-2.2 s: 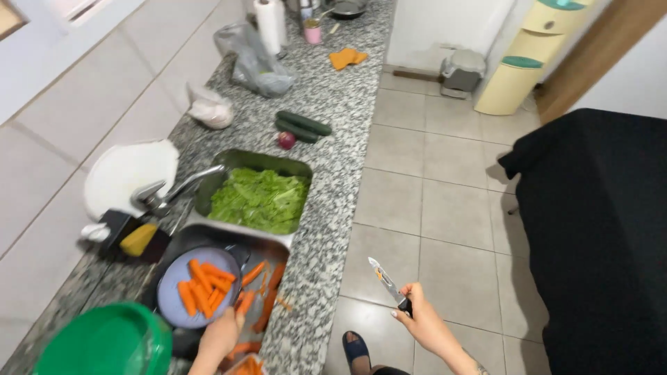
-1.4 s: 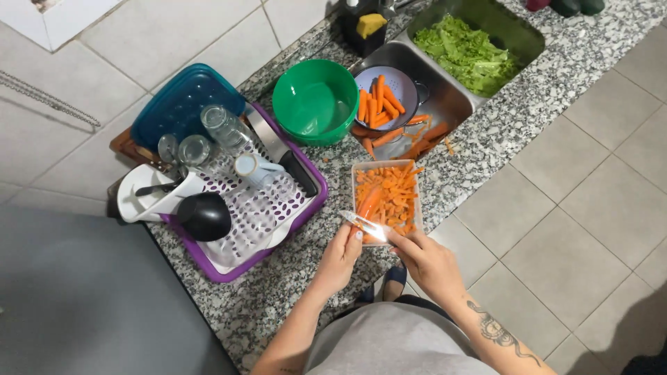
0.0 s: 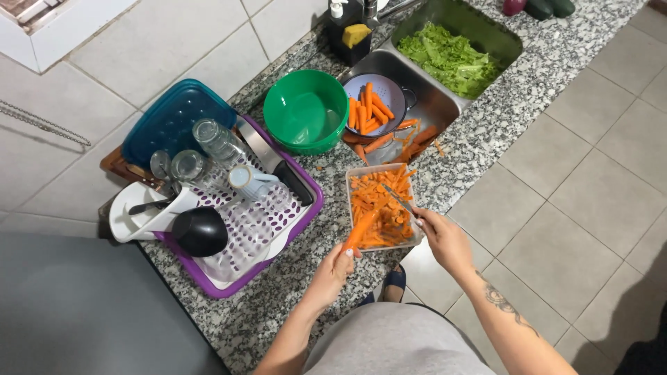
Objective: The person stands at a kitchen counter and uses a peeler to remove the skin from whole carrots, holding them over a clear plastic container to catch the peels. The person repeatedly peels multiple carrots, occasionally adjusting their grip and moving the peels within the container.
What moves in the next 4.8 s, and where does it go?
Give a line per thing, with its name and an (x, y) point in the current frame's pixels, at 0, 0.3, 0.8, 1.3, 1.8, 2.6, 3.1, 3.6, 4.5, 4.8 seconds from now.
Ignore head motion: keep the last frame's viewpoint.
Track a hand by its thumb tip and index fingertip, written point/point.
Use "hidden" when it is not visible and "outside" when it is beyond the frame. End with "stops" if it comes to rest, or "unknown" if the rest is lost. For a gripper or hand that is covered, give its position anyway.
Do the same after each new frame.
black-handled metal peeler: (409, 208) (384, 234) (411, 206) (374, 241) (405, 210) (395, 211) (397, 208) (407, 203) (395, 205) (377, 235)
left hand: (350, 250)/(360, 257) (347, 241)/(362, 251) (359, 251)/(368, 252) (358, 250)/(359, 251) (350, 246)/(354, 244) (345, 248)/(349, 245) (348, 247)/(348, 243) (348, 252)/(346, 250) (360, 249)/(366, 251) (347, 240)/(358, 242)
right hand: (423, 221)/(413, 211) (396, 248)/(388, 233) (418, 219)/(411, 208) (393, 252)/(384, 237) (417, 225)/(409, 211) (411, 228)/(402, 212) (415, 227)/(405, 211) (420, 216)/(411, 205) (386, 206)/(377, 211) (389, 246)/(382, 228)

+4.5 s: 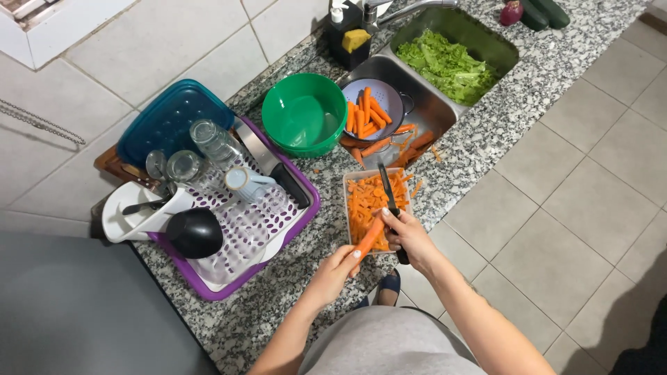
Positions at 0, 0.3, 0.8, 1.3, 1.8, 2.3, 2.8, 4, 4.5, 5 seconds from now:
black-handled metal peeler: (393, 209) (374, 239) (402, 210) (393, 209) (386, 264) (393, 264) (373, 235) (395, 206) (414, 197) (422, 235)
whole carrot: (368, 239) (353, 226) (350, 236) (350, 241) (336, 247) (330, 248) (343, 231) (360, 240) (378, 227) (390, 225)
left hand: (357, 252)/(363, 255) (344, 244)/(355, 246) (338, 249)/(353, 256) (337, 253)/(353, 264) (326, 259)/(344, 268) (330, 263)/(340, 264) (339, 251)/(351, 250) (349, 257)/(365, 265) (383, 246)/(385, 242) (405, 249)/(405, 255)
right hand: (383, 210)/(374, 215) (386, 251)/(379, 232) (412, 224)/(404, 211) (401, 222)/(395, 211) (375, 276)/(396, 270) (382, 266)/(396, 268) (385, 247)/(377, 226) (408, 221)/(397, 209) (427, 205)/(412, 199) (443, 232)/(424, 229)

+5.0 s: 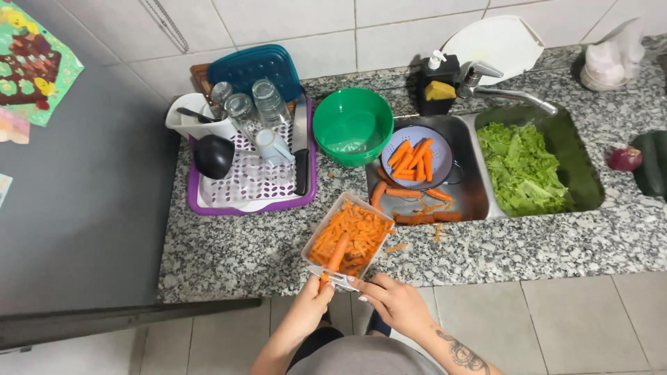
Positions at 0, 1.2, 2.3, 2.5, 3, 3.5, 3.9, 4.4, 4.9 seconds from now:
black-handled metal peeler: (347, 282) (384, 250) (347, 246) (330, 251) (326, 250) (318, 248) (329, 251) (360, 244) (334, 249)
whole carrot: (337, 256) (319, 262) (307, 234) (303, 237) (299, 248) (301, 240) (301, 240) (302, 240) (295, 243)
left hand: (331, 283)/(329, 289) (314, 274)/(323, 265) (299, 239)/(310, 242) (297, 241)/(311, 242) (291, 249)/(302, 256) (287, 244)/(303, 252) (285, 246)/(297, 250) (285, 241)/(295, 253) (289, 239)/(289, 256)
right hand: (366, 293)/(353, 278) (386, 259)/(389, 256) (350, 265)/(357, 249) (331, 273)/(337, 255) (336, 268)/(336, 250) (324, 270)/(326, 251) (338, 267)/(341, 251) (357, 256)/(361, 243) (343, 269)/(347, 252)

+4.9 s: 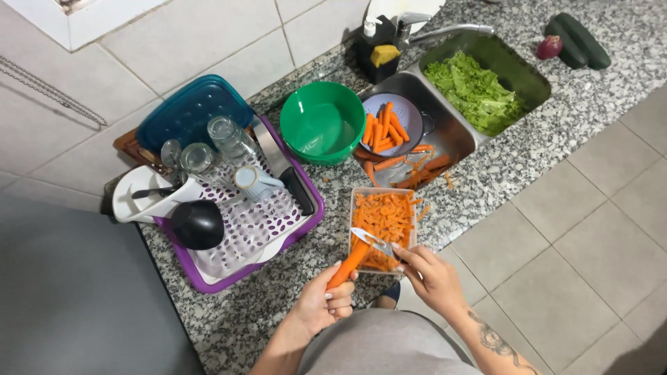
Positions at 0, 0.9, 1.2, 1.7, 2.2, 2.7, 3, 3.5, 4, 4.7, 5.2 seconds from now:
black-handled metal peeler: (386, 248) (387, 248) (387, 248) (405, 232) (388, 246) (395, 244) (412, 231) (391, 240) (392, 244) (408, 231) (378, 253)
whole carrot: (349, 264) (352, 257) (351, 258) (354, 254) (353, 254) (359, 258) (366, 257) (355, 237) (350, 246) (355, 256) (358, 249)
left hand: (340, 264)/(353, 279) (351, 271)/(352, 256) (349, 273)/(354, 263) (347, 274)/(348, 255) (340, 274)/(342, 252) (345, 276)/(347, 255) (351, 276)/(356, 253) (361, 243)/(369, 238) (355, 260)/(361, 246) (352, 277)/(351, 262) (353, 266)/(352, 271)
right hand: (406, 261)/(400, 244) (403, 263)/(397, 246) (406, 261)/(398, 244) (415, 252)/(411, 236) (406, 264)/(400, 247) (411, 258)/(404, 243) (408, 244)/(400, 234) (375, 256)/(380, 255) (406, 265)/(403, 247) (416, 247)/(413, 237) (394, 265)/(387, 252)

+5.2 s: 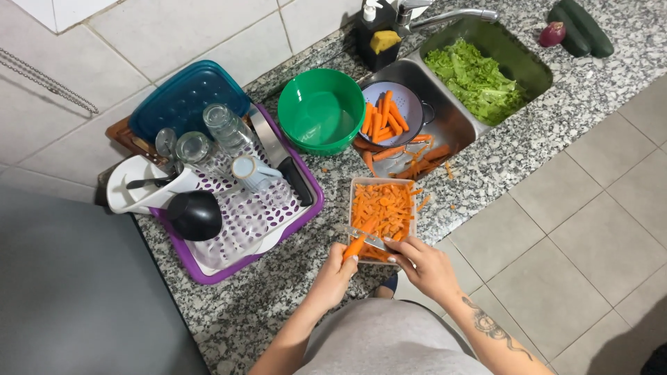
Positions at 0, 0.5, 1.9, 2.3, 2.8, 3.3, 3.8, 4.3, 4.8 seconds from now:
black-handled metal peeler: (378, 244) (397, 231) (394, 229) (377, 246) (412, 216) (373, 252) (404, 218) (391, 237) (384, 251)
left hand: (353, 256)/(352, 261) (352, 265)/(346, 256) (350, 265)/(349, 265) (346, 258)/(350, 261) (345, 264)/(353, 266) (353, 253)/(354, 249) (355, 272)/(360, 269) (355, 268)/(356, 258) (355, 261)/(365, 262)
right hand: (394, 255)/(387, 242) (407, 244)/(401, 231) (408, 245)/(400, 231) (397, 260)/(389, 245) (422, 228)/(414, 221) (396, 265)/(388, 248) (416, 234)/(409, 220) (406, 249)/(397, 235) (404, 265)/(395, 250)

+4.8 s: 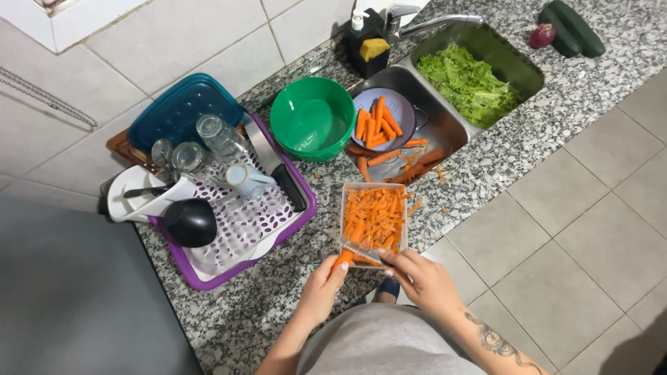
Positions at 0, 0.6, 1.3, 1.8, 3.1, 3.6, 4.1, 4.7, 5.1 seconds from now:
black-handled metal peeler: (372, 255) (398, 235) (413, 241) (448, 195) (385, 266) (366, 264) (358, 265) (374, 253) (373, 252)
whole carrot: (349, 247) (348, 253) (353, 252) (374, 241) (339, 260) (333, 270) (337, 260) (344, 255) (335, 262)
left hand: (343, 265)/(354, 267) (349, 272)/(347, 267) (354, 262)/(347, 249) (378, 251)/(383, 241) (331, 271)/(341, 256) (328, 281)/(335, 264) (329, 266)/(341, 262) (331, 271)/(342, 264) (322, 263)/(344, 266)
right hand: (392, 269)/(383, 253) (408, 246)/(409, 236) (417, 237)/(413, 234) (452, 197)/(442, 198) (394, 291)/(398, 271) (382, 284)/(378, 269) (376, 282)/(370, 263) (389, 272)/(385, 255) (389, 270)/(385, 252)

